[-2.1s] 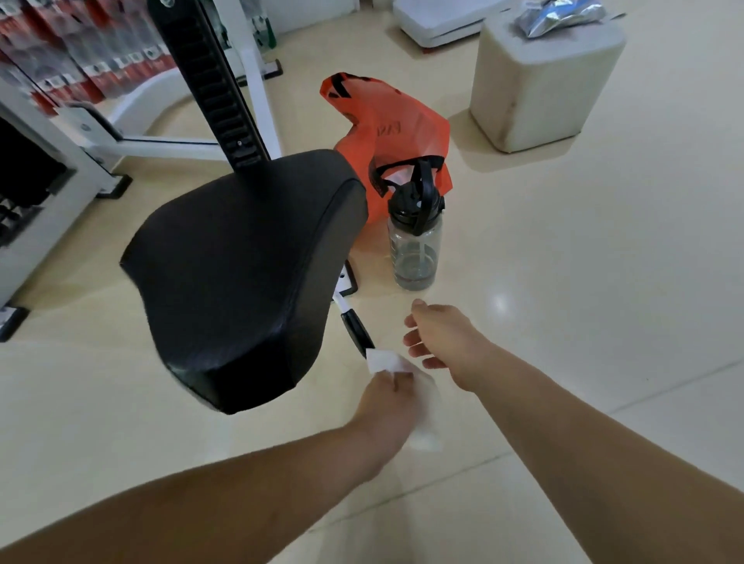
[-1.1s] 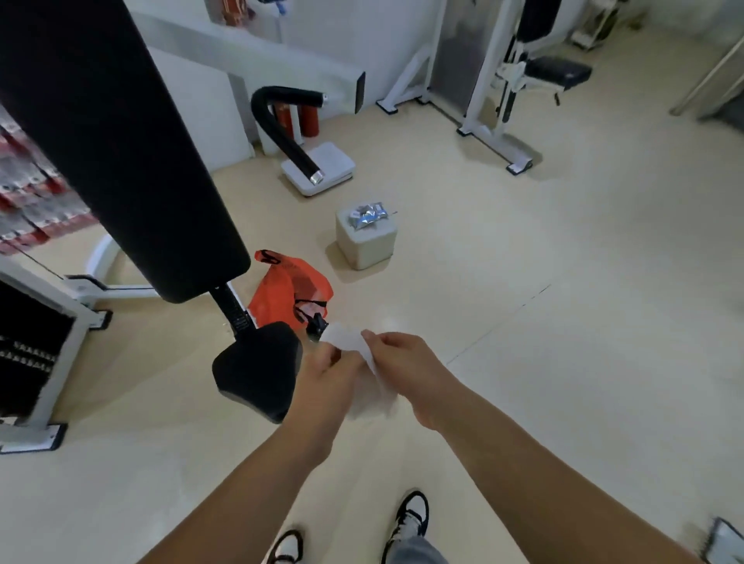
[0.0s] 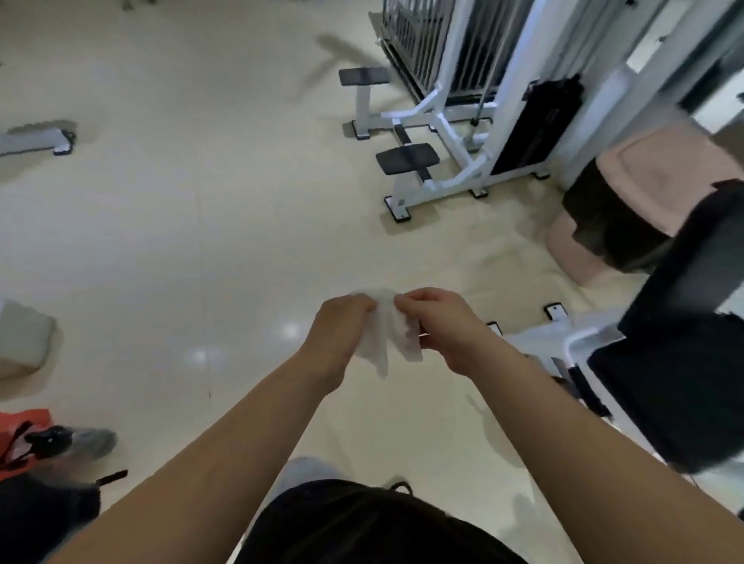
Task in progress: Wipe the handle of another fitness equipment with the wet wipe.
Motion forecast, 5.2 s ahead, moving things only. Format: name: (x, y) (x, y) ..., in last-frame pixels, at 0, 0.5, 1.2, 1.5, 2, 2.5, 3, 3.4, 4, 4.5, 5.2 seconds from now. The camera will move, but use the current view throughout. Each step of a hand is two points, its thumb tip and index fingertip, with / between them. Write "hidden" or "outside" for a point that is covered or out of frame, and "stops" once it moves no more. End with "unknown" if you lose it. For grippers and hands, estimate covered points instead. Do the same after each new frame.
white wet wipe: (385, 328) (644, 337) outside outside outside hidden hidden hidden hidden hidden hidden
left hand: (370, 302)/(387, 304) (649, 293)/(651, 307) outside outside outside unknown
right hand: (397, 303)/(394, 310) (685, 316)/(675, 321) outside outside outside unknown

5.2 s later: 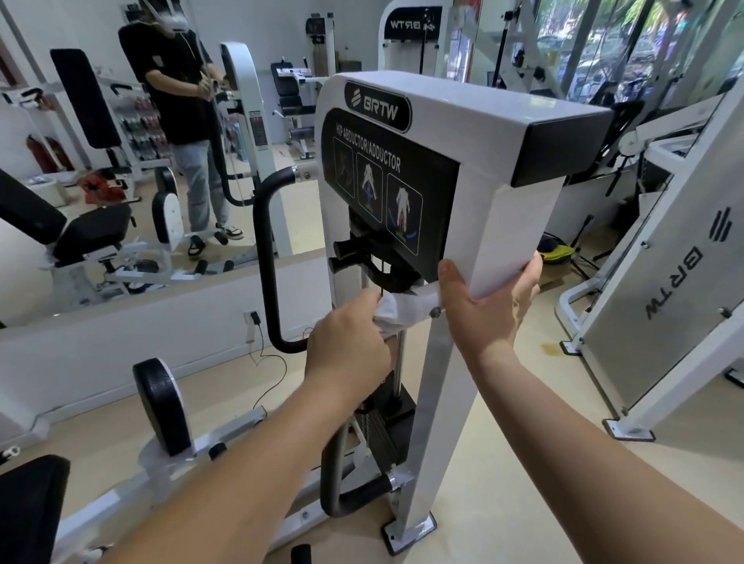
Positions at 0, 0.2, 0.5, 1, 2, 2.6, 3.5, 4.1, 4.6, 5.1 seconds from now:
white wet wipe: (401, 310) (387, 315) (366, 337) (386, 349) (399, 305) (383, 314) (403, 345) (393, 286) (398, 339) (395, 350)
left hand: (374, 334)/(377, 323) (423, 334)/(403, 342) (373, 302)/(364, 296) (389, 296)/(389, 306) (391, 323)/(391, 303) (369, 341)/(371, 305) (398, 271)/(402, 302) (382, 296)/(387, 328) (384, 293)/(390, 311) (395, 274)/(395, 297)

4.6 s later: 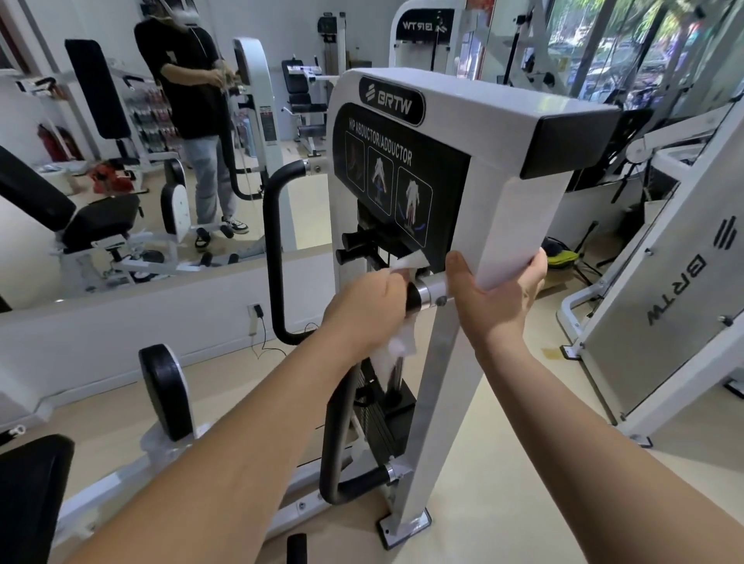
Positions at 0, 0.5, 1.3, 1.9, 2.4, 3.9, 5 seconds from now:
white wet wipe: (403, 326) (400, 336) (366, 344) (387, 422) (393, 347) (376, 352) (387, 326)
left hand: (392, 281)/(397, 299) (403, 263)/(402, 286) (352, 376)/(365, 321) (378, 384)/(394, 384) (357, 406)/(362, 366) (366, 375)/(362, 387) (363, 388)/(365, 384)
right hand: (454, 254)/(536, 243) (454, 254)/(538, 244) (451, 254)/(536, 243) (412, 379)/(375, 386) (410, 296)/(389, 307) (373, 331)/(355, 319) (350, 346)/(368, 313)

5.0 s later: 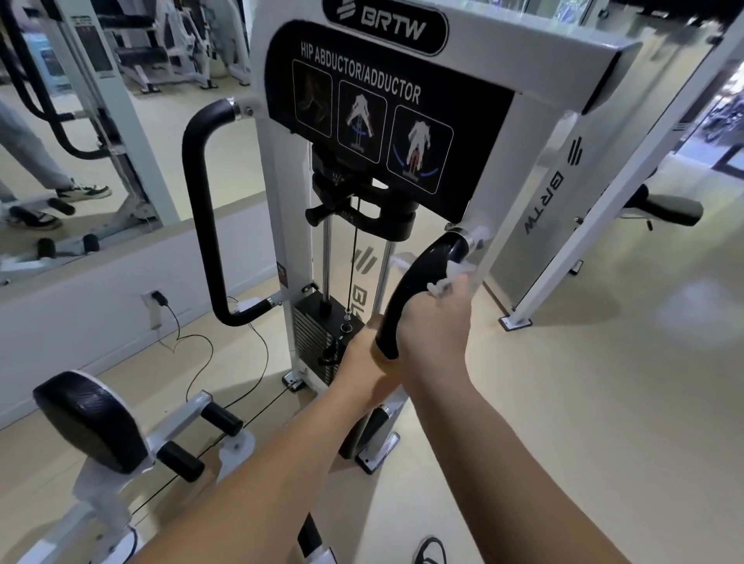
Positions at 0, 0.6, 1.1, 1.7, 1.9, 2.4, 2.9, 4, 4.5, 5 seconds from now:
white wet wipe: (448, 280) (431, 305) (406, 312) (375, 417) (383, 415) (320, 321) (387, 314) hidden (386, 308) hidden
left hand: (403, 346)/(404, 341) (366, 406)/(349, 353) (360, 402)/(350, 363) (392, 409)/(371, 385) (384, 404)/(386, 401) (321, 332)/(314, 316) (397, 355)/(385, 292) (397, 373)/(396, 331) (403, 350)/(400, 301) (396, 392)/(368, 349)
right hand: (412, 308)/(419, 271) (405, 323)/(393, 296) (400, 328)/(384, 302) (378, 415)/(370, 421) (380, 395)/(374, 411) (435, 305)/(486, 296) (436, 281)/(480, 254) stops

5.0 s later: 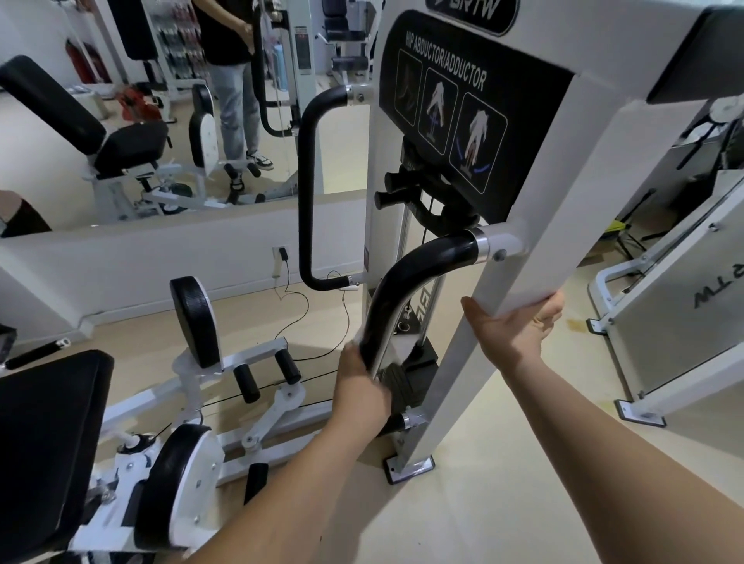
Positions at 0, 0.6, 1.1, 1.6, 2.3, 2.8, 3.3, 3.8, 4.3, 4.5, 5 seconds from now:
white wet wipe: hidden hidden (367, 317) (370, 360) (375, 428) (395, 439) (403, 346) (411, 334) (408, 341) (374, 390) (376, 397)
left hand: (376, 383)/(369, 332) (372, 360)/(385, 323) (370, 365)/(382, 315) (372, 385)/(362, 346) (360, 451)/(382, 408) (340, 442)/(346, 424) (321, 412)/(328, 395) (320, 405)/(331, 392) (309, 411)/(324, 401) (317, 416)/(333, 405) (311, 423)/(325, 410)
right hand: (466, 297)/(547, 287) (465, 298)/(546, 287) (466, 299)/(543, 287) (465, 299)/(541, 288) (420, 356)/(418, 400) (419, 416)/(400, 417) (357, 364)/(352, 352) (373, 359)/(371, 354) (365, 362)/(364, 352) (344, 421)/(330, 405) (342, 420)/(335, 414)

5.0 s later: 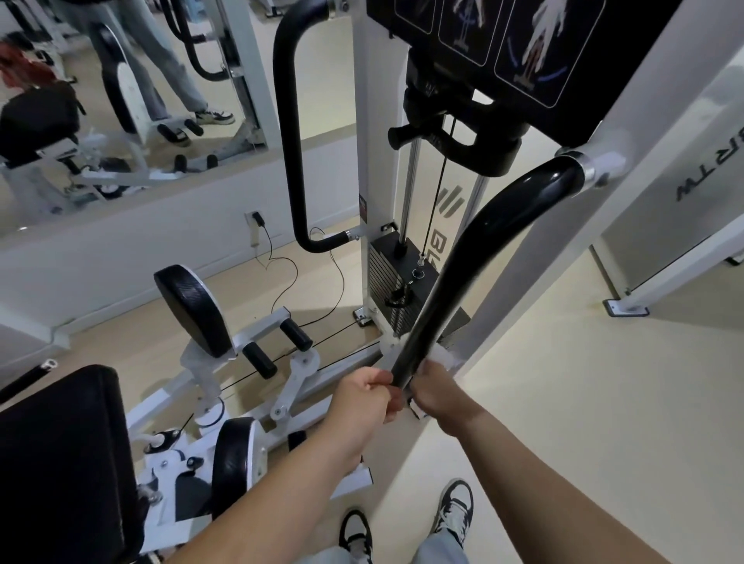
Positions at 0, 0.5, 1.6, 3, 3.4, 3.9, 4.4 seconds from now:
white wet wipe: (437, 356) (436, 355) (425, 305) (410, 326) (418, 322) (418, 345) (398, 367)
left hand: (384, 399)/(395, 383) (383, 393)/(399, 373) (373, 381)/(386, 368) (417, 362)/(425, 329) (420, 361)/(421, 314) (405, 373)/(408, 331) (399, 390)/(408, 368)
right hand: (409, 386)/(397, 381) (410, 385)/(390, 376) (428, 331)/(411, 306) (443, 378)/(434, 364) (448, 383)/(435, 370) (418, 388)/(403, 372) (399, 403)/(395, 389)

